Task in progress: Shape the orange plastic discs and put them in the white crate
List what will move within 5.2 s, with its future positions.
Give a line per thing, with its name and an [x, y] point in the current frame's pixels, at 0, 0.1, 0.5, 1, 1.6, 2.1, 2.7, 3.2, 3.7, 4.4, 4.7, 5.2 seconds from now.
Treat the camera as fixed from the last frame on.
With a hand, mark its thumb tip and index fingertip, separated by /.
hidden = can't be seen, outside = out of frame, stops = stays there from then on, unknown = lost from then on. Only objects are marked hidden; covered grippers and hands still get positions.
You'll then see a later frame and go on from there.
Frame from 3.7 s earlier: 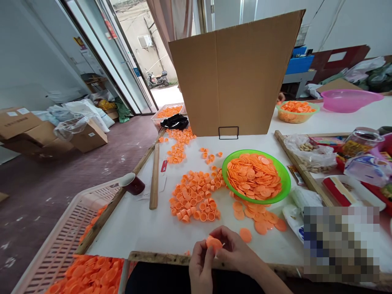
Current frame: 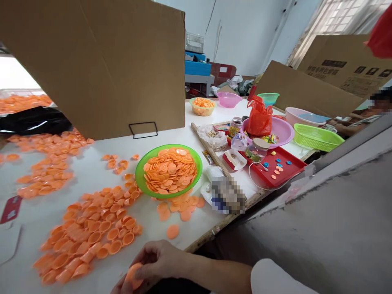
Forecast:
orange plastic cone with disc cap: [135, 275] [136, 273] [141, 276] [155, 280] [146, 276] outside hidden hidden hidden hidden hidden hidden
flat orange plastic disc: [173, 232] [173, 232] [173, 232] [173, 232] [173, 232] [173, 232] [177, 231] [166, 240] [164, 251] [162, 253] [158, 255] [157, 256]
small orange plastic cone: hidden hidden hidden hidden hidden hidden hidden [152, 260] [158, 256] [159, 259] [161, 259] [163, 260]
right hand: [126, 286]/[131, 271] [129, 277]/[135, 269] [136, 275]/[142, 271] [145, 273]/[153, 271] outside/[145, 276] [144, 274]/[147, 263] [179, 234]/[178, 230] [171, 236]/[172, 237] [168, 241]/[167, 236] [165, 246]/[164, 241] [162, 248]/[163, 241] [159, 252]/[160, 249]

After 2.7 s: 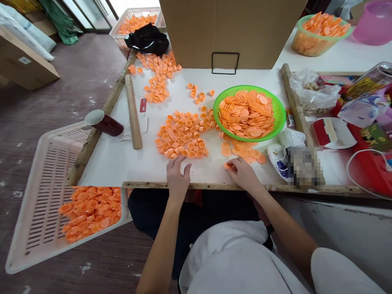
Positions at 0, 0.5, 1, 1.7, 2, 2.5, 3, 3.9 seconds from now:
flat orange plastic disc: [229, 166] [222, 167] [219, 172] [217, 173] [215, 172] stops
small orange plastic cone: hidden [206, 172] [211, 173] [211, 175] stops
left hand: [186, 163]/[185, 157] [203, 174]/[205, 175] [206, 171]/[207, 174] [207, 167]/[208, 170] [209, 167]/[209, 171] [213, 172]/[211, 173] stops
right hand: [228, 169]/[228, 166] [223, 167]/[222, 168] [221, 168]/[220, 165] [217, 170]/[216, 167] [215, 169]/[216, 166] [212, 171]/[212, 169] stops

